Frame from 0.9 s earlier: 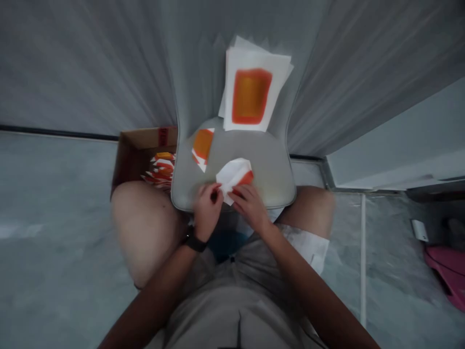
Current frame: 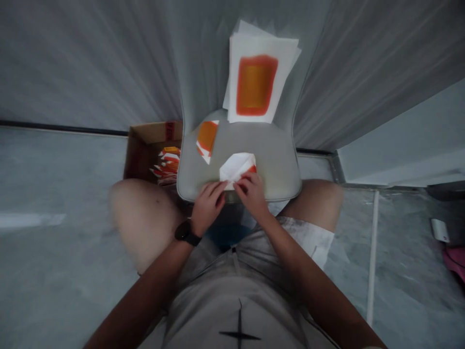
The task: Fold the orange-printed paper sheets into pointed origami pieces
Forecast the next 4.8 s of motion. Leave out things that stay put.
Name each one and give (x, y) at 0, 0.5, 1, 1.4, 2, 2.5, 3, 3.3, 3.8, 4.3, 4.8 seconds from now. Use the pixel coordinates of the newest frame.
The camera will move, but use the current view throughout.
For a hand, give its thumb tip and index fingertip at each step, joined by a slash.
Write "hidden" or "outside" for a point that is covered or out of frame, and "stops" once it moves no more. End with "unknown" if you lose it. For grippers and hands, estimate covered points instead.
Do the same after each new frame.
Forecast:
folded orange and white paper: (238, 170) (238, 170) (237, 170) (238, 169) (237, 170) (238, 169) (238, 170) (239, 170) (240, 173) (238, 174) (242, 180)
left hand: (223, 195)/(229, 182) (231, 202)/(233, 185) (232, 204)/(234, 185) (232, 204)/(234, 185) (233, 203)/(234, 184) (232, 202)/(233, 185) (232, 203)/(233, 185) (232, 203)/(234, 185) (229, 201)/(233, 187) (229, 202)/(232, 188) (225, 200)/(232, 191)
right hand: (234, 184)/(235, 185) (234, 180)/(235, 182) (235, 180)/(236, 180) (235, 180)/(235, 180) (241, 186)/(240, 185) (239, 189)/(237, 182) (240, 198)/(239, 185) (235, 202)/(240, 186) (260, 173)/(255, 165) (253, 171)/(250, 159) (255, 189)/(255, 173)

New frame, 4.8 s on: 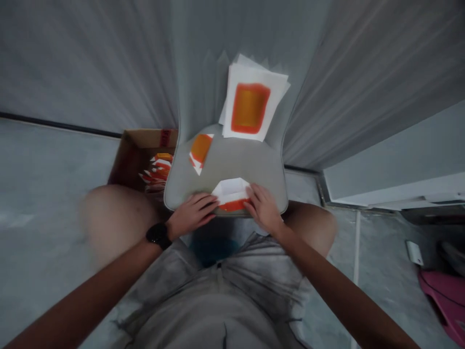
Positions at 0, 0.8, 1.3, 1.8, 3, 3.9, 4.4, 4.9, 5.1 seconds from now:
folded orange and white paper: (232, 195) (236, 203) (238, 195) (238, 195) (236, 198) (242, 208) (242, 194) (236, 200) (236, 199)
left hand: (213, 214)/(221, 205) (218, 210)/(225, 207) (223, 191)/(224, 191) (223, 193)/(224, 191) (222, 194)/(221, 194) (228, 211)/(238, 210) (231, 213)/(223, 204) (237, 203)/(236, 210) (237, 202)/(237, 204)
right hand: (244, 205)/(244, 188) (251, 216)/(246, 209) (255, 199)/(255, 201) (256, 201)/(255, 199) (252, 200)/(253, 205) (252, 214)/(251, 221) (252, 211)/(249, 214) (243, 215)/(235, 218) (240, 217)/(235, 219)

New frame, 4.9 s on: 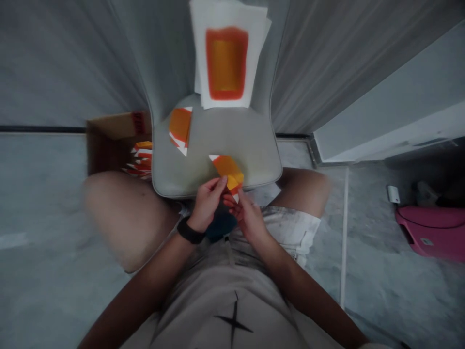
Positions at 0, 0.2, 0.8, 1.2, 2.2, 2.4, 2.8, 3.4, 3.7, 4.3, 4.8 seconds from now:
folded orange and white paper: (228, 174) (228, 172) (229, 175) (237, 164) (223, 158) (221, 156) (220, 155) (219, 154) (218, 155) (216, 144) (206, 149)
left hand: (229, 176)/(230, 184) (230, 175)/(230, 178) (231, 176)/(229, 165) (231, 195)/(234, 176) (211, 156)/(213, 160) (207, 152)/(209, 155) (206, 150)/(206, 153) (206, 149)/(205, 153) (207, 149)/(205, 153) (214, 151)/(213, 150) (207, 146)/(208, 153)
right hand: (238, 187)/(231, 192) (235, 189)/(231, 193) (239, 186)/(239, 182) (235, 183)/(234, 178) (238, 157)/(240, 152) (236, 158)/(234, 160) (236, 153)/(233, 157) (235, 153)/(233, 156) (235, 154)/(233, 156) (238, 147)/(236, 145) (224, 160)/(223, 153)

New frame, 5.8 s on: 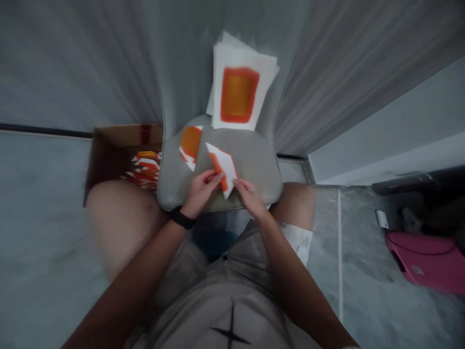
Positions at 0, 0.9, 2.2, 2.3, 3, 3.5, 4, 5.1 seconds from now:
folded orange and white paper: (223, 169) (220, 178) (223, 189) (222, 190) (228, 176) (227, 139) (226, 140) (233, 131)
left hand: (224, 173)/(223, 173) (219, 173)/(217, 176) (226, 163)/(222, 165) (227, 162)/(224, 164) (237, 157)/(231, 156) (233, 127)/(233, 125) (234, 134)/(232, 137) (234, 136)/(231, 141)
right hand: (233, 177)/(226, 182) (227, 182)/(222, 188) (230, 178)/(224, 180) (230, 178)/(224, 179) (234, 166)/(233, 164) (232, 126)/(234, 133) (236, 130)/(236, 136) (238, 126)/(240, 133)

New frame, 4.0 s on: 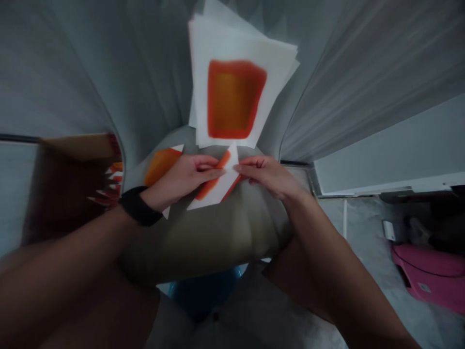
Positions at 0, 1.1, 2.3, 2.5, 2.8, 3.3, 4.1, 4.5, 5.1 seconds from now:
folded orange and white paper: (219, 179) (229, 164) (227, 152) (230, 148) (227, 149) (227, 149) (224, 183) (222, 182) (228, 171)
left hand: (230, 172)/(227, 173) (229, 176)/(225, 181) (207, 144)/(208, 152) (209, 144)/(212, 154) (217, 153)/(216, 157) (204, 138)/(211, 147) (217, 152)/(223, 160) (209, 139)/(215, 152) (218, 151)/(218, 158)
right hand: (233, 166)/(234, 170) (237, 159)/(239, 165) (236, 158)/(237, 158) (237, 157)/(236, 156) (243, 148)/(241, 157) (243, 150)/(239, 155) (216, 184)/(227, 196) (215, 183)/(223, 193) (220, 168)/(222, 176)

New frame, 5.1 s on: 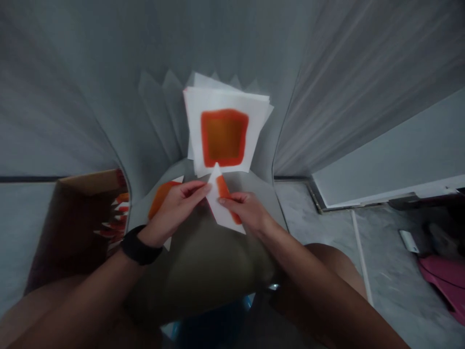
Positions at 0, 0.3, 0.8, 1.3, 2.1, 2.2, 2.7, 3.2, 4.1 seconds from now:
folded orange and white paper: (223, 200) (225, 199) (224, 203) (225, 210) (227, 207) (226, 206) (226, 203) (226, 199) (229, 243)
left hand: (213, 184)/(214, 188) (213, 188)/(213, 188) (216, 192)/(214, 194) (219, 198)/(219, 199) (222, 200)/(219, 210) (222, 199)/(216, 211) (220, 201)/(218, 208) (219, 202)/(218, 207) (214, 250)/(218, 230)
right hand: (216, 199)/(219, 204) (217, 196)/(220, 201) (214, 200)/(215, 202) (227, 186)/(226, 190) (229, 185)/(227, 188) (229, 185)/(227, 188) (226, 188)/(228, 196) (229, 184)/(232, 196) (242, 250)/(241, 235)

